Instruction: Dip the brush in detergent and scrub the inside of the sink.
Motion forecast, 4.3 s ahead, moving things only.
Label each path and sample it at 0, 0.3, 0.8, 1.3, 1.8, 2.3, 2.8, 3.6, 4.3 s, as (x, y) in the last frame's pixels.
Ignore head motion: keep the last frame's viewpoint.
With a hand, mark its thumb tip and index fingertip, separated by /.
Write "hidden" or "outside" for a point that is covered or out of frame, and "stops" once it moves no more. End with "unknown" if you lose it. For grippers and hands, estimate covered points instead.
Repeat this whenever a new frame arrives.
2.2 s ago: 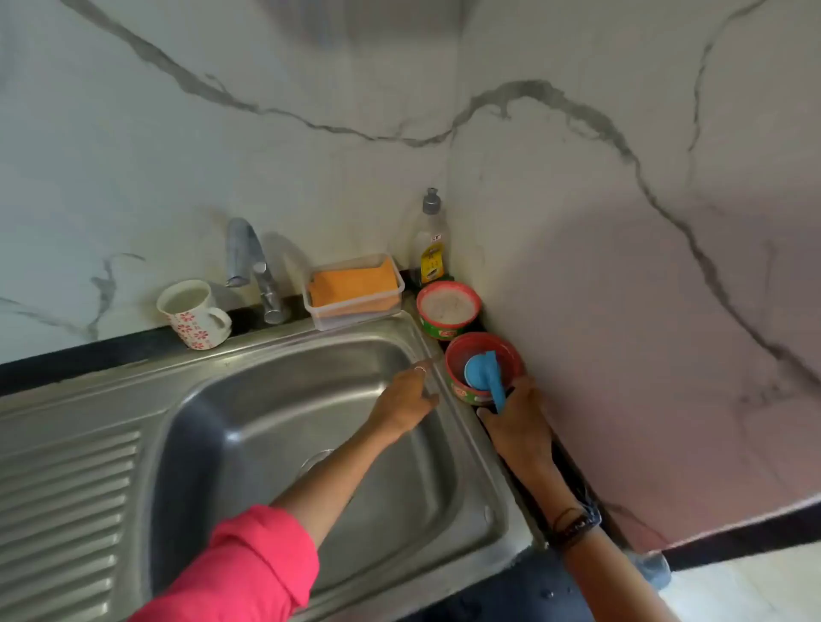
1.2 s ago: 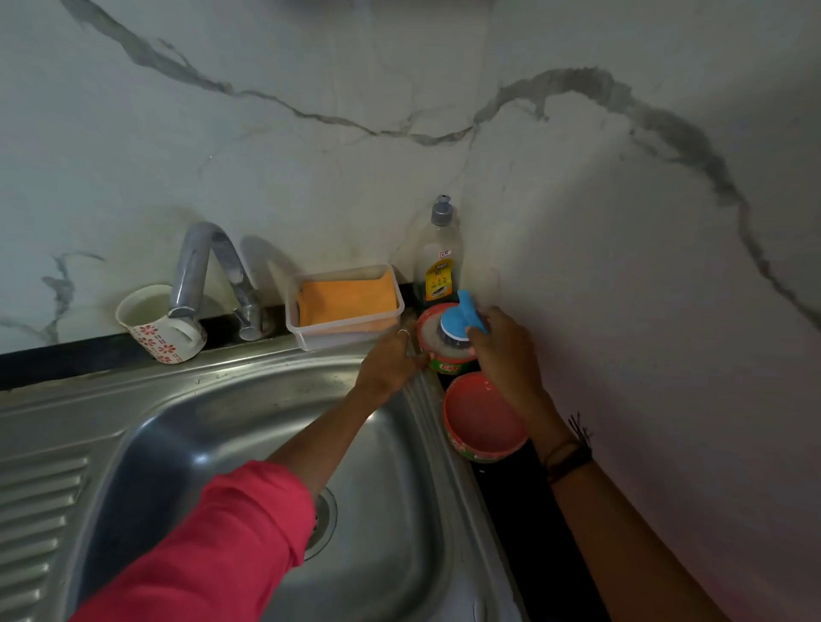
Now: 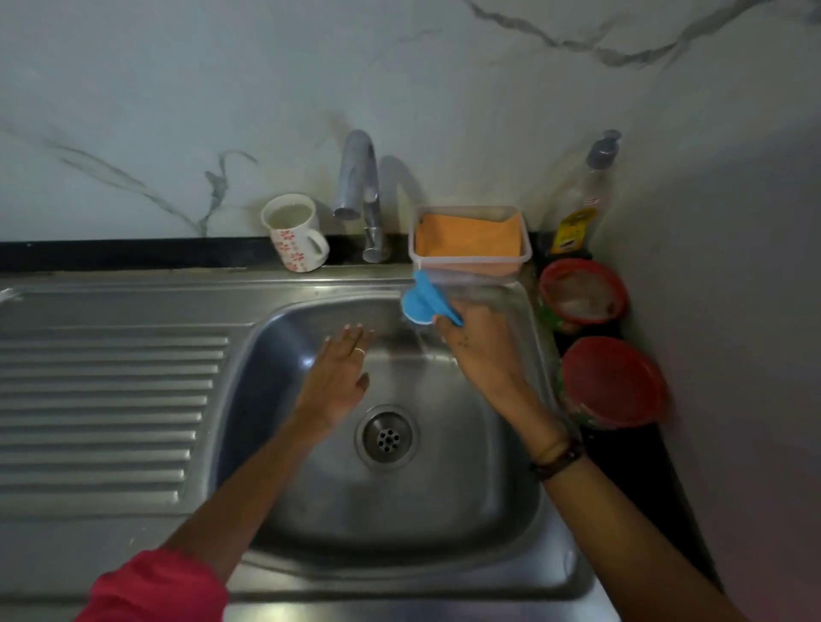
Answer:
blue scrub brush: (428, 303) (406, 351) (405, 368) (390, 366) (302, 398) (382, 378) (392, 395) (334, 370) (306, 394)
left hand: (365, 370)/(368, 323) (273, 399)/(266, 354) (266, 401)/(242, 346) (255, 403)/(241, 346) (246, 402)/(241, 345) (243, 406)/(242, 345) (248, 398)/(243, 344) (248, 403)/(244, 342) (244, 398)/(241, 339)
right hand: (437, 315)/(442, 315) (412, 358)/(409, 367) (405, 382)/(414, 387) (384, 378)/(397, 388) (305, 407)/(319, 401) (377, 392)/(390, 397) (386, 408)/(396, 415) (336, 376)/(347, 382) (310, 400)/(324, 398)

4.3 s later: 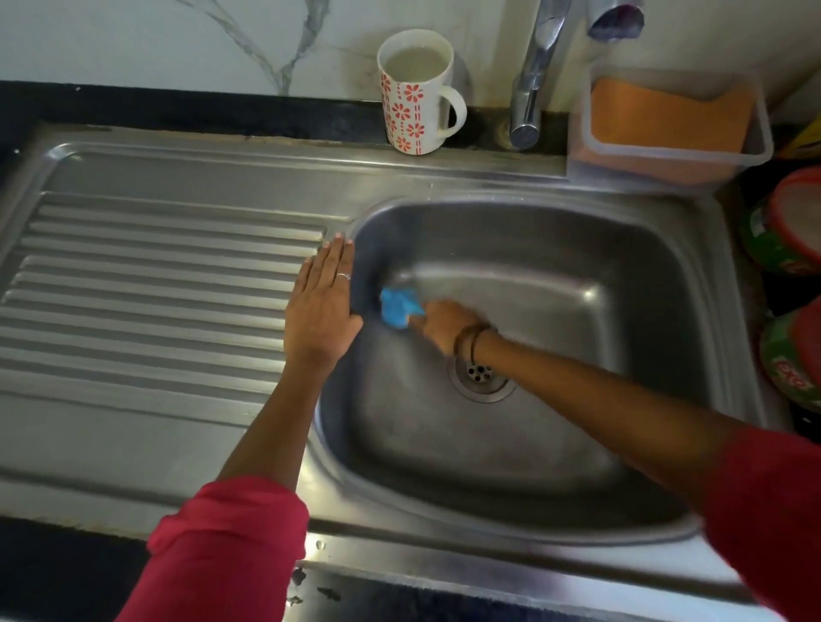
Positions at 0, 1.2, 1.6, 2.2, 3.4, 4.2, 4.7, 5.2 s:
blue scrub brush: (402, 308) (397, 355) (422, 420) (490, 404) (548, 396) (569, 457) (512, 418) (412, 406)
left hand: (343, 306)/(344, 234) (347, 301)/(343, 232) (350, 310)/(361, 248) (445, 525)/(434, 492) (489, 536)/(500, 510) (491, 533)/(500, 507) (495, 502)/(512, 481) (353, 356)/(365, 306)
right hand: (407, 315)/(419, 314) (412, 355)/(423, 348) (436, 427)/(450, 423) (496, 424)/(513, 422) (562, 403)/(577, 392) (594, 469)/(595, 455) (515, 433)/(519, 414) (418, 426)/(430, 406)

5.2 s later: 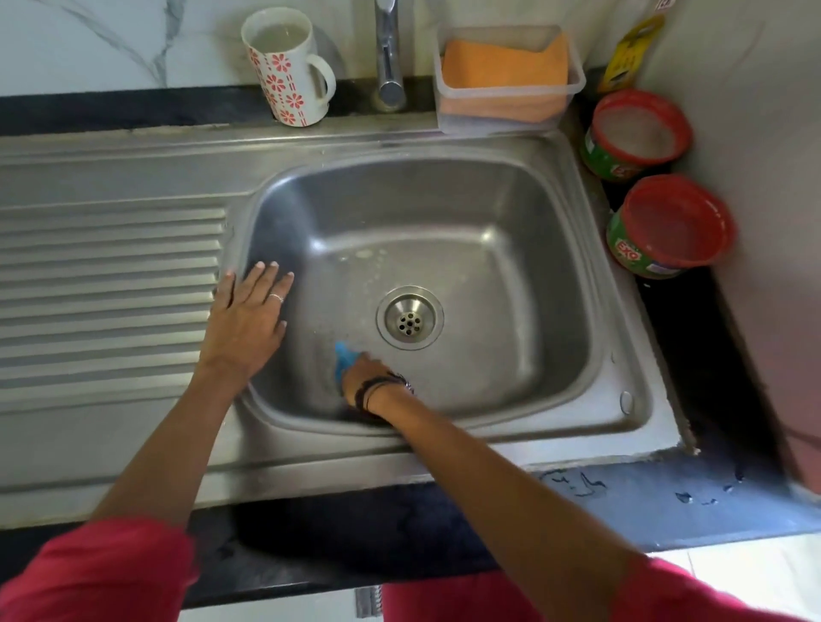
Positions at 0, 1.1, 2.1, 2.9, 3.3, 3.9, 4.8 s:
blue scrub brush: (345, 359) (446, 284) (413, 315) (405, 318) (395, 317) (391, 314) (412, 307)
left hand: (277, 322)/(280, 272) (285, 315)/(294, 282) (279, 317)/(290, 305) stops
right hand: (352, 373)/(363, 358) (446, 293)/(455, 299) (415, 312)/(439, 324) (410, 302)/(426, 314) (400, 308)/(410, 312) (402, 317)/(418, 338) (420, 310)/(440, 328)

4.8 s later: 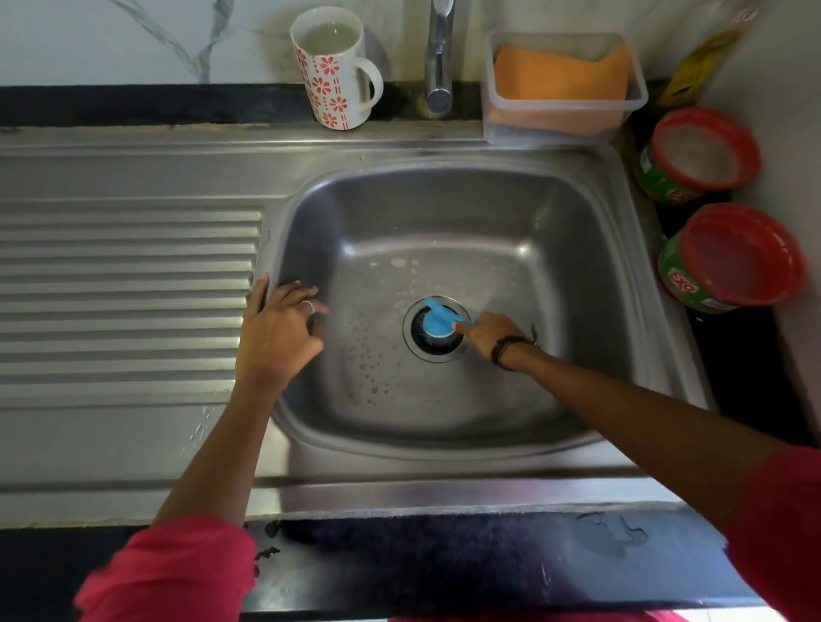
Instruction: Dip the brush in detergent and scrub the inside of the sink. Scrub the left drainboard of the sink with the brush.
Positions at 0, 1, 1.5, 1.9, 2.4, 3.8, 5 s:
blue scrub brush: (443, 319) (436, 331) (440, 299) (429, 331) (441, 329) (710, 140) outside
left hand: (310, 325)/(321, 313) (312, 322)/(320, 312) (311, 321)/(321, 312) (313, 319)/(320, 311) (311, 318)/(321, 310) (644, 200)/(660, 147) (9, 255)/outside
right hand: (451, 324)/(470, 343) (439, 338)/(451, 349) (449, 305)/(455, 325) (437, 333)/(451, 343) (456, 323)/(458, 332) (725, 136)/(721, 160) outside/(37, 155)

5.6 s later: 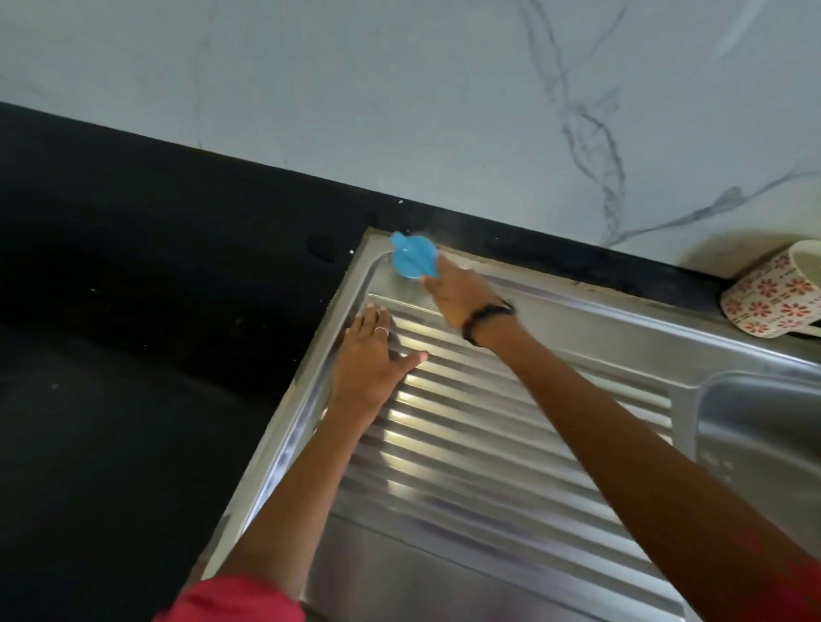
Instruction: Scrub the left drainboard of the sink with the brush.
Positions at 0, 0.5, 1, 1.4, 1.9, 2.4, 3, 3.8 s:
blue scrub brush: (417, 258) (506, 279) (448, 278) (382, 245) (392, 253) (387, 266) (446, 265) (651, 321)
left hand: (427, 346)/(384, 297) (424, 346)/(386, 298) (427, 348)/(386, 299) (426, 347)/(385, 297) (425, 347)/(386, 298) (426, 349)/(389, 302) (421, 348)/(386, 300) (515, 390)/(503, 333)
right hand: (425, 271)/(429, 266) (507, 292)/(508, 306) (450, 288)/(452, 313) (386, 252)/(389, 279) (398, 258)/(401, 275) (390, 277)/(393, 294) (452, 278)/(459, 295) (648, 337)/(646, 356)

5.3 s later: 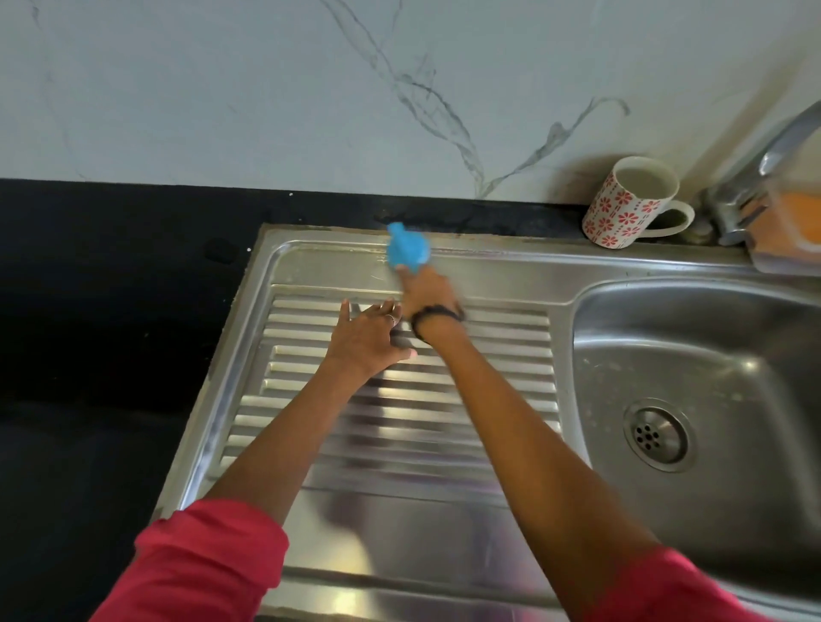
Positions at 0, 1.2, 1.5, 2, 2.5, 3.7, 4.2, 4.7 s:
blue scrub brush: (408, 250) (467, 254) (605, 261) (623, 268) (618, 265) (695, 275) outside outside
left hand: (417, 346)/(402, 311) (376, 347)/(348, 300) (466, 352)/(446, 300) (539, 369)/(521, 320) (552, 353)/(533, 323) (588, 365)/(567, 309) (673, 360)/(671, 303) outside
right hand: (405, 263)/(412, 281) (473, 268)/(479, 287) (604, 279)/(603, 289) (627, 283)/(620, 303) (627, 277)/(613, 299) (698, 289)/(687, 313) outside outside

